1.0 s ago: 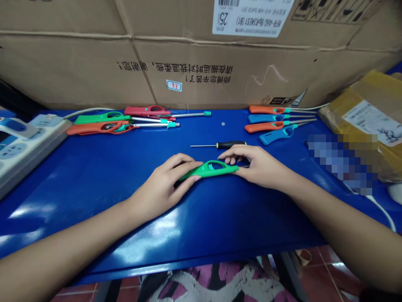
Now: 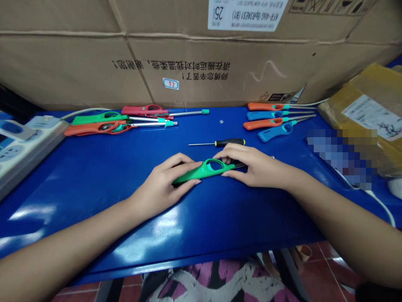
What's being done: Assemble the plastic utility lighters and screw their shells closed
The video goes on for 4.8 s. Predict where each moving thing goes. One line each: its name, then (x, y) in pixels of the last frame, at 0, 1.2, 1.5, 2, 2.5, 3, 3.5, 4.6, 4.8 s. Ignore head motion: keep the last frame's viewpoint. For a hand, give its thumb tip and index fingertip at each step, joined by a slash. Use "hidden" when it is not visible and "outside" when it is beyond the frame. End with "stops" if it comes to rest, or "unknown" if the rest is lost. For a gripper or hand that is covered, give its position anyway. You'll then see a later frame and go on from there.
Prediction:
left hand: (198, 180)/(207, 164) (198, 177)/(202, 168) (198, 178)/(202, 171) (192, 175)/(194, 164) (199, 179)/(200, 173) (199, 185)/(207, 171) (191, 178)/(197, 167) (190, 186)/(199, 167) (186, 187)/(194, 173)
right hand: (224, 174)/(212, 163) (220, 177)/(214, 169) (219, 174)/(218, 172) (222, 169)/(219, 165) (214, 174)/(212, 170) (216, 179)/(207, 166) (223, 173)/(213, 163) (238, 160)/(218, 150) (234, 148)/(228, 137)

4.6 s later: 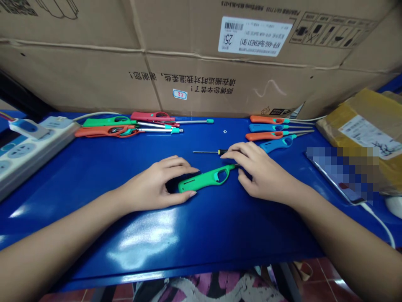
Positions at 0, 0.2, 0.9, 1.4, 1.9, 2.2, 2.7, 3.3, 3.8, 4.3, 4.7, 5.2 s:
green utility lighter: (208, 179) (207, 178) (217, 183) (216, 182) (220, 181) stops
black and yellow screwdriver: (223, 153) (224, 151) (230, 147) (249, 136) (250, 139) (235, 153) (233, 155) (233, 155) (231, 155) (230, 156) (232, 155) (235, 153)
tiny silver screw: (225, 132) (225, 132) (225, 132) (225, 130) (209, 145) (192, 166) stops
left hand: (194, 192)/(203, 174) (189, 193)/(198, 180) (198, 193)/(205, 178) (199, 194)/(203, 178) (203, 202)/(208, 175) (194, 170)/(195, 158) (193, 171)/(193, 172) stops
right hand: (240, 170)/(221, 159) (237, 158)/(231, 147) (237, 151)/(234, 152) (251, 142)/(249, 137) (264, 131)/(260, 134) (249, 142)/(244, 146) (246, 143)/(241, 148) (246, 144)/(241, 149) (242, 144)/(241, 151) (241, 145)/(238, 151) (243, 143)/(241, 150) (246, 142)/(246, 149)

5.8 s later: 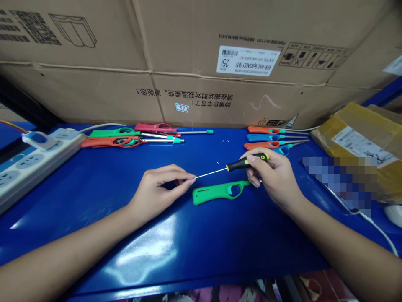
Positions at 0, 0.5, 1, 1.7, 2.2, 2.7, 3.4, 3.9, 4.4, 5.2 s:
black and yellow screwdriver: (235, 166) (229, 164) (231, 173) (222, 185) (221, 186) (215, 189) (217, 188) (211, 186) (212, 191) (213, 186)
tiny silver screw: (195, 178) (193, 185) (195, 195) (191, 207) (193, 208) (191, 210) hidden hidden hidden hidden
left hand: (193, 183)/(197, 180) (196, 186)/(198, 182) (197, 194)/(204, 184) (206, 209)/(210, 194) (208, 210)/(212, 194) stops
right hand: (246, 155)/(243, 159) (233, 152)/(232, 145) (235, 162)/(238, 162) (221, 179)/(226, 176) (220, 183)/(226, 177) (219, 185)/(217, 147) (219, 185)/(216, 153) (231, 178)/(212, 142) (216, 189)/(213, 164) (227, 181)/(212, 149)

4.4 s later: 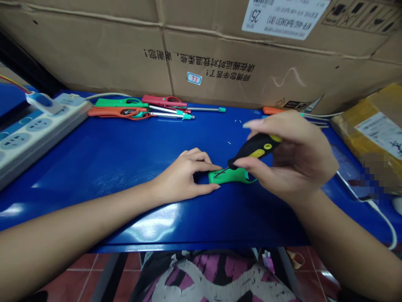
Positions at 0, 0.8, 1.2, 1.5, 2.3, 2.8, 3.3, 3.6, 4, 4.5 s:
right hand: (242, 158)/(252, 123) (255, 150)/(248, 107) (256, 153)/(243, 112) (244, 158)/(246, 120) (253, 149)/(236, 114) (243, 165)/(246, 133) (256, 154)/(235, 111) (247, 163)/(234, 119) (261, 149)/(231, 129) (244, 161)/(236, 130)

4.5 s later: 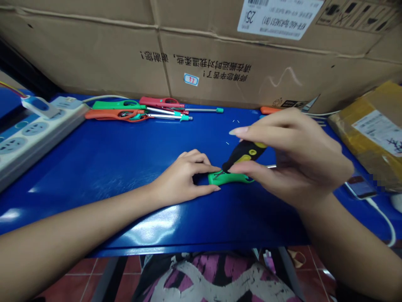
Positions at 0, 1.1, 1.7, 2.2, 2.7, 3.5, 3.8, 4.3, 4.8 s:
green utility lighter: (234, 178) (234, 177) (235, 174) (234, 178) (233, 177) (200, 173) (200, 169) (190, 155) (199, 166)
black and yellow screwdriver: (234, 159) (230, 159) (237, 155) (232, 159) (230, 159) (248, 120) (236, 136) stops
left hand: (220, 189)/(221, 173) (221, 188)/(222, 173) (220, 187)/(223, 173) (220, 186)/(221, 174) (220, 185)/(218, 177) (199, 190)/(203, 163) (205, 176)/(204, 169) (196, 150)/(186, 170) (210, 163)/(199, 182)
right hand: (241, 163)/(231, 132) (237, 161)/(229, 138) (234, 155)/(232, 122) (231, 163)/(224, 142) (229, 166)/(222, 141) (256, 122)/(263, 111) (241, 139)/(236, 135) (259, 157)/(259, 162) (228, 171)/(228, 174)

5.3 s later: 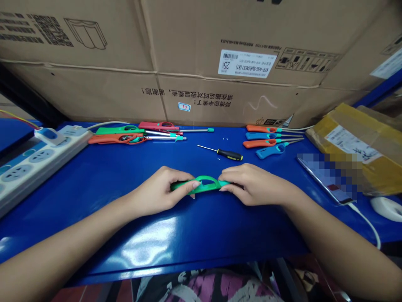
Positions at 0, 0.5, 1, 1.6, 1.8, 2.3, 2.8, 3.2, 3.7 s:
green utility lighter: (196, 185) (196, 183) (196, 185) (199, 180) (195, 175) (196, 178) (198, 183) (199, 182) (204, 183)
left hand: (201, 187)/(197, 197) (201, 183)/(195, 196) (200, 187)/(197, 195) (198, 185)/(201, 186) (193, 182)/(199, 176) (195, 184)/(200, 179) (198, 189)/(208, 178) (203, 183)/(210, 181) (207, 192)/(209, 180)
right hand: (221, 189)/(223, 193) (219, 186)/(219, 188) (220, 189)/(222, 194) (226, 184)/(224, 185) (231, 176)/(229, 176) (220, 180)/(218, 177) (218, 181)/(215, 177) (216, 181)/(212, 180) (207, 190)/(204, 178)

